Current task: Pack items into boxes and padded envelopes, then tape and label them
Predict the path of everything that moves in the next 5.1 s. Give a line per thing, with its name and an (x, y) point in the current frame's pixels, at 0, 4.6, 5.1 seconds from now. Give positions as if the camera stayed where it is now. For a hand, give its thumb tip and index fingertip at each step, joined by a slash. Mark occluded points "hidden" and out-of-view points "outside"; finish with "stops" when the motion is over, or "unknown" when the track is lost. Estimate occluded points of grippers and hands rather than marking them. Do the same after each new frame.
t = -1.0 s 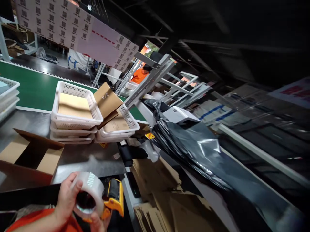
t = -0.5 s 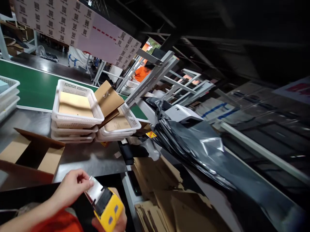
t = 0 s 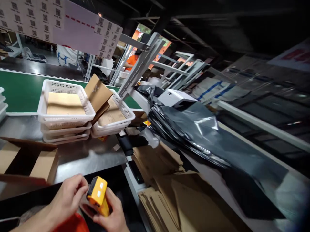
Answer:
left hand: (87, 182)/(84, 192) (58, 230)/(66, 203) (10, 171)/(16, 141)

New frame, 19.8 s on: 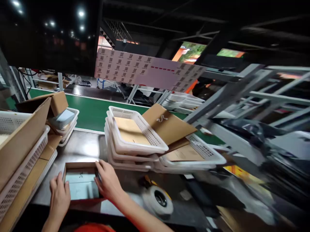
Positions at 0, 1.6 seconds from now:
small brown cardboard shipping box: (81, 184) (94, 188)
left hand: (67, 180)/(62, 172) (80, 188)/(86, 174)

